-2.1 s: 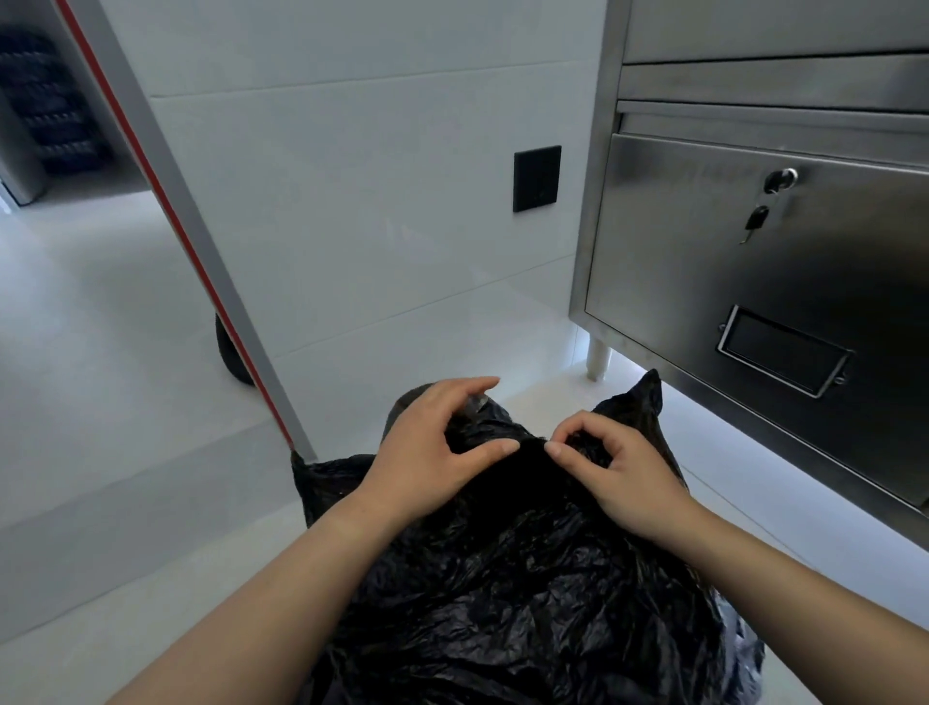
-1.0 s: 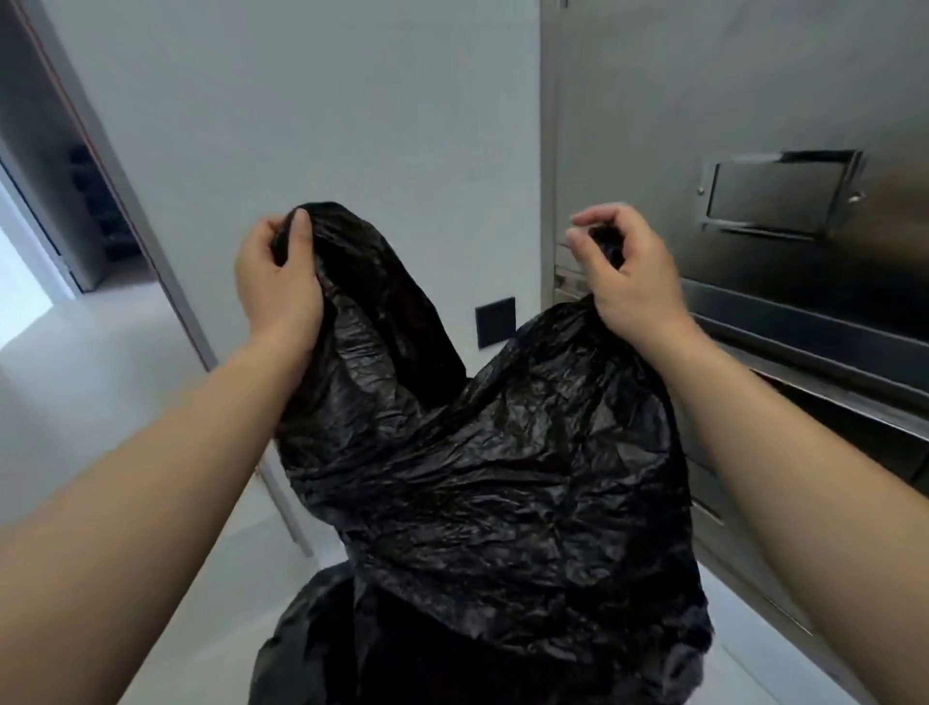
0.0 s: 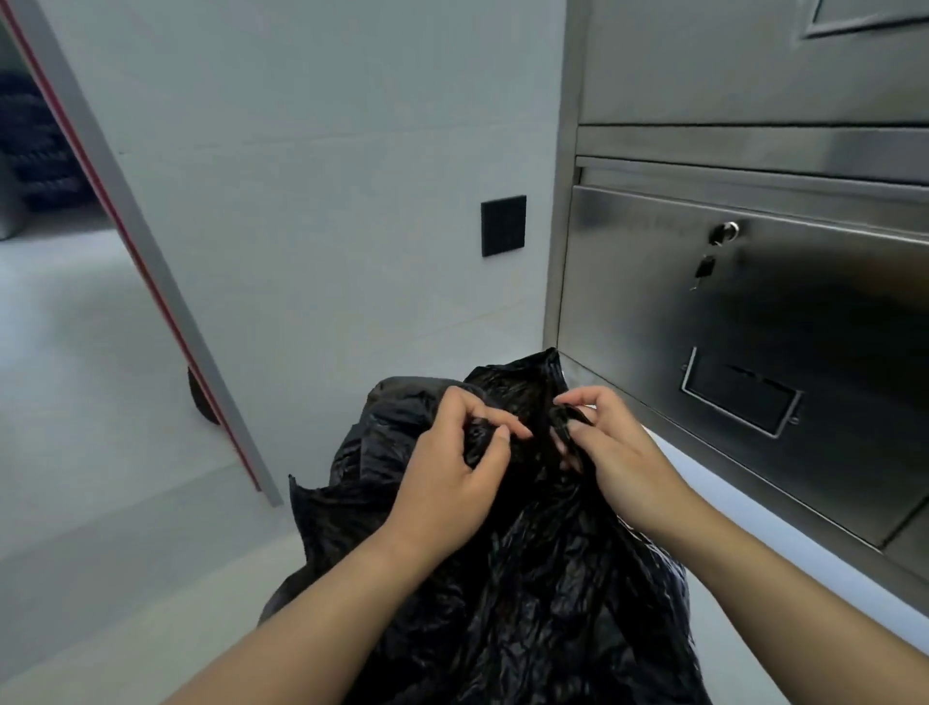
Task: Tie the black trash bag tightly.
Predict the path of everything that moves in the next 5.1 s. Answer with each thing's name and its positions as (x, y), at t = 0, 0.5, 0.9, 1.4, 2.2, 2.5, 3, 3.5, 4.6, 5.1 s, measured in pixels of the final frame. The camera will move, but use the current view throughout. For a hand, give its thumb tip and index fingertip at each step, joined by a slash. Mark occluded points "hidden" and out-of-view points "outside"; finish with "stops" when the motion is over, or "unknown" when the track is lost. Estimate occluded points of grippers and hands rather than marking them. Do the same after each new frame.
black plastic trash bag: (508, 574) (519, 595) (521, 575) (517, 569) (515, 553) (518, 550) (515, 561) (517, 565) (526, 571) (528, 573)
left hand: (506, 424)/(489, 426) (482, 440)/(493, 444) (522, 442)/(514, 402) (514, 438)/(516, 432) (484, 423)/(487, 423) (488, 409)/(488, 400) (524, 433)/(516, 423) (503, 427)/(520, 417) (533, 441)/(531, 416) (543, 453)/(531, 401)
right hand: (566, 418)/(551, 404) (549, 428)/(544, 421) (532, 433)/(539, 423) (516, 455)/(520, 428) (532, 448)/(518, 425) (551, 433)/(542, 413) (517, 462)/(513, 435) (542, 441)/(535, 436) (537, 421)/(540, 420) (546, 405)/(549, 427)

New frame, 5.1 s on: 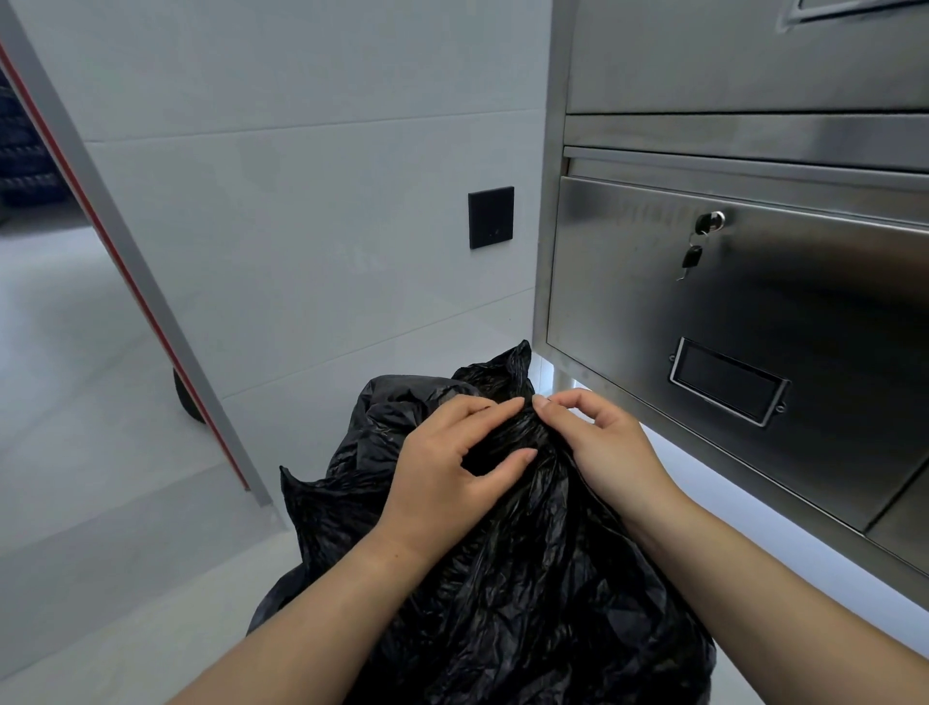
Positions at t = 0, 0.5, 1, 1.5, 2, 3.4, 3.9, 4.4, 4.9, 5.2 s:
black plastic trash bag: (515, 567) (505, 575) (502, 563) (528, 555) (513, 556) (513, 540) (511, 548) (502, 564) (498, 560) (507, 564)
left hand: (530, 446)/(517, 394) (491, 433)/(501, 407) (482, 406)/(498, 387) (501, 402)/(513, 385) (529, 424)/(510, 390) (458, 384)/(479, 371) (462, 387)/(493, 395) (467, 381)/(459, 344) (472, 378)/(466, 345) (515, 411)/(497, 371)
right hand: (531, 397)/(535, 420) (501, 473)/(512, 415) (519, 462)/(518, 402) (567, 433)/(533, 368) (518, 437)/(531, 385) (578, 377)/(558, 370) (575, 376)/(539, 394) (522, 428)/(509, 404) (550, 387)/(546, 366) (518, 402)/(534, 371)

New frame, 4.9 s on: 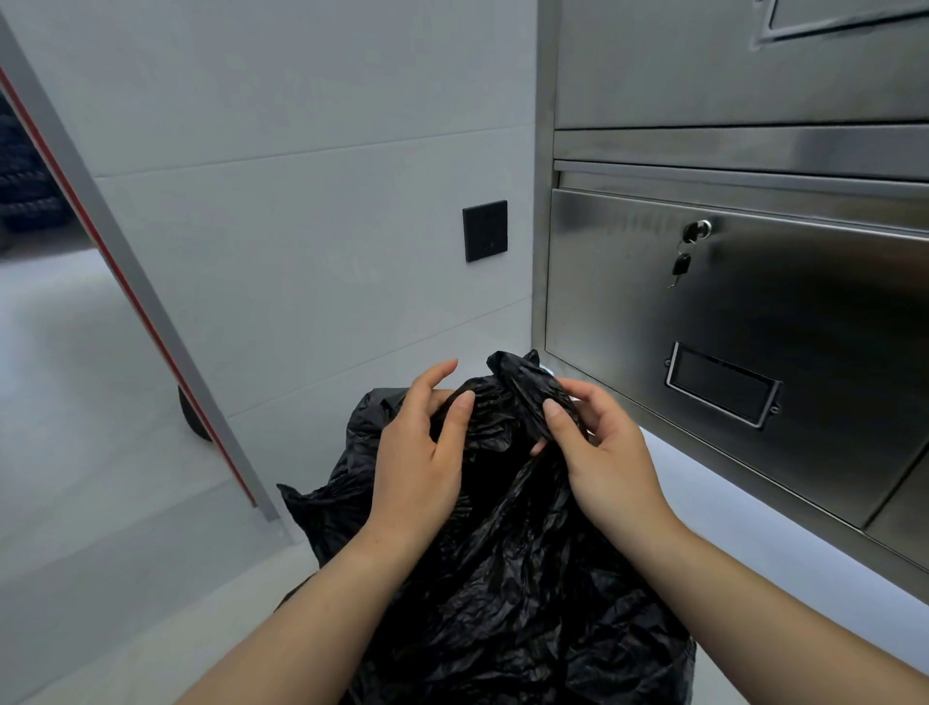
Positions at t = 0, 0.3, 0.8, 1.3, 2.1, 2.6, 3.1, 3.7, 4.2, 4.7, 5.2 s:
black plastic trash bag: (501, 567) (510, 571) (510, 563) (507, 560) (500, 573) (500, 574) (517, 573) (515, 572) (524, 574) (519, 570) (513, 567)
left hand: (470, 391)/(464, 359) (513, 422)/(494, 384) (488, 441)/(501, 421) (536, 425)/(536, 415) (491, 421)/(492, 408) (512, 453)/(509, 396) (507, 427)/(530, 412) (524, 434)/(532, 438) (524, 424)/(543, 450) (509, 451)/(512, 428) (505, 439)/(505, 423)
right hand: (546, 397)/(542, 378) (516, 413)/(530, 383) (560, 382)/(571, 368) (547, 387)/(557, 371) (503, 455)/(512, 386) (521, 456)/(505, 428) (527, 442)/(527, 415) (526, 442)/(522, 419) (520, 442)/(525, 430) (539, 423)/(528, 426) (558, 406)/(551, 420)

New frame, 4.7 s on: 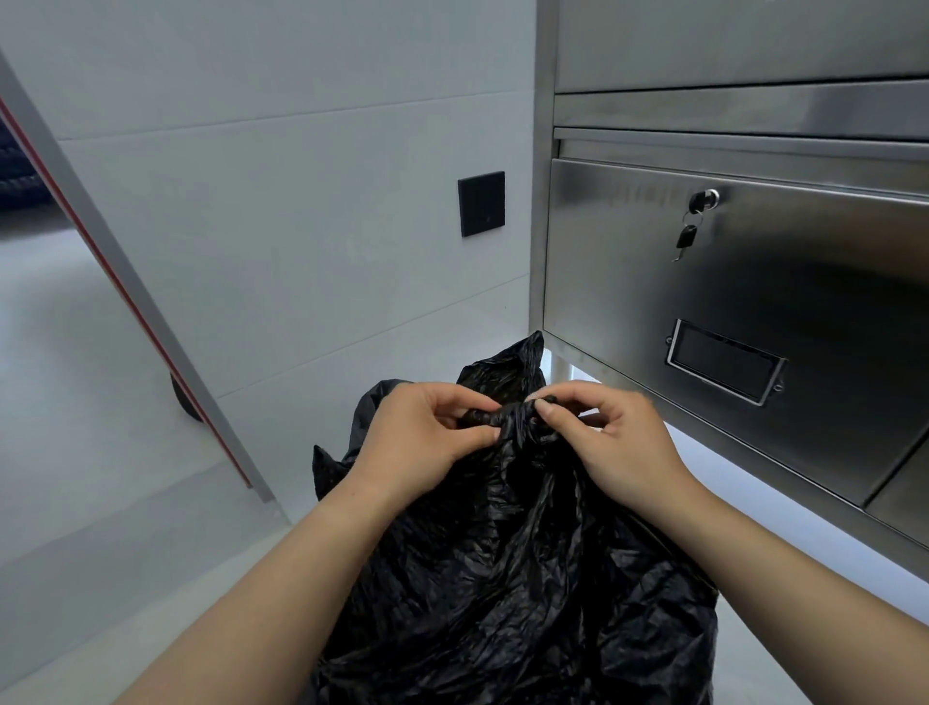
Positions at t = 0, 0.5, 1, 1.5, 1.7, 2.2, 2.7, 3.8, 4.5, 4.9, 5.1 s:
black plastic trash bag: (515, 552) (510, 549) (519, 520) (526, 555) (519, 578) (503, 532) (502, 578) (481, 636) (464, 629) (462, 649) (454, 649)
left hand: (505, 430)/(508, 407) (502, 418)/(501, 402) (446, 351)/(446, 357) (489, 388)/(490, 401) (454, 443)/(458, 459) (398, 328)/(409, 338) (401, 372)/(402, 389) (411, 472)/(408, 476) (415, 465)/(415, 461) (407, 519)/(363, 517) (424, 568)/(374, 526)
right hand: (537, 402)/(525, 405) (557, 385)/(550, 398) (620, 327)/(613, 343) (595, 363)/(591, 373) (625, 419)/(626, 434) (689, 321)/(678, 334) (687, 360)/(679, 377) (652, 411)/(653, 431) (547, 446)/(548, 441) (500, 484)/(483, 477) (462, 534)/(461, 472)

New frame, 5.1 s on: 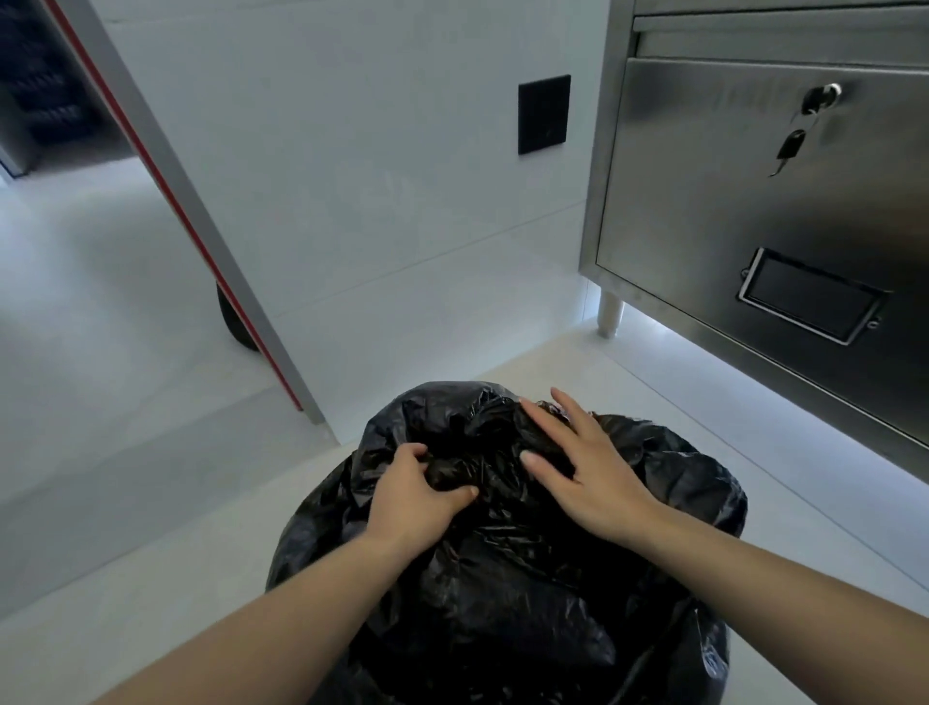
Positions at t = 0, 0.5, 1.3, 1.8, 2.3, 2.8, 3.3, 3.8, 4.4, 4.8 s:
black plastic trash bag: (508, 560) (513, 494) (515, 529) (516, 523) (517, 535) (514, 573) (509, 505) hidden hidden hidden
left hand: (478, 486)/(427, 446) (494, 403)/(483, 373) (491, 449)/(510, 373) (522, 468)/(502, 379) (504, 449)/(498, 388) (501, 459)/(499, 407) (492, 369)/(472, 337) unknown
right hand: (520, 455)/(519, 397) (504, 442)/(540, 319) (517, 419)/(521, 363) (546, 396)/(536, 343) (543, 417)/(532, 360) (512, 477)/(501, 391) (564, 379)/(552, 327) unknown

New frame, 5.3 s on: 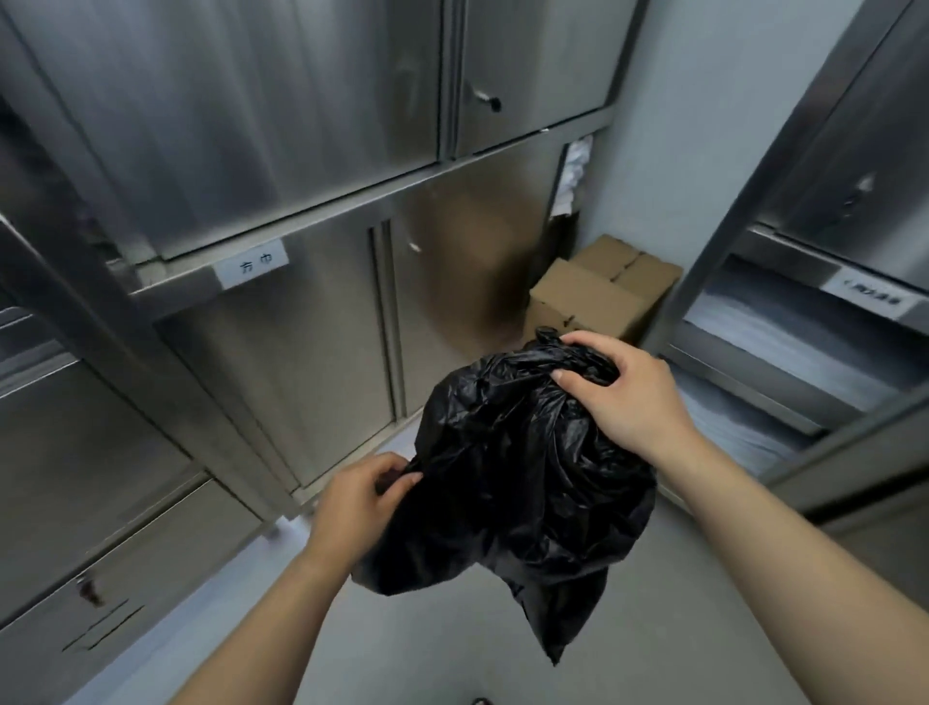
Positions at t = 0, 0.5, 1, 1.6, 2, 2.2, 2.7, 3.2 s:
black plastic trash bag: (520, 472) (586, 326) (582, 193) (673, 41) (701, 20) (699, 32) (691, 82) (677, 110)
left hand: (421, 480)/(412, 485) (516, 263)/(509, 265) (566, 113)/(562, 111) outside outside outside (707, 19)/(705, 14) (680, 62)/(678, 55)
right hand: (551, 367)/(554, 338) (673, 246)/(685, 228) (689, 121)/(707, 104) outside outside outside (762, 14)/(783, 3) (724, 61)/(760, 48)

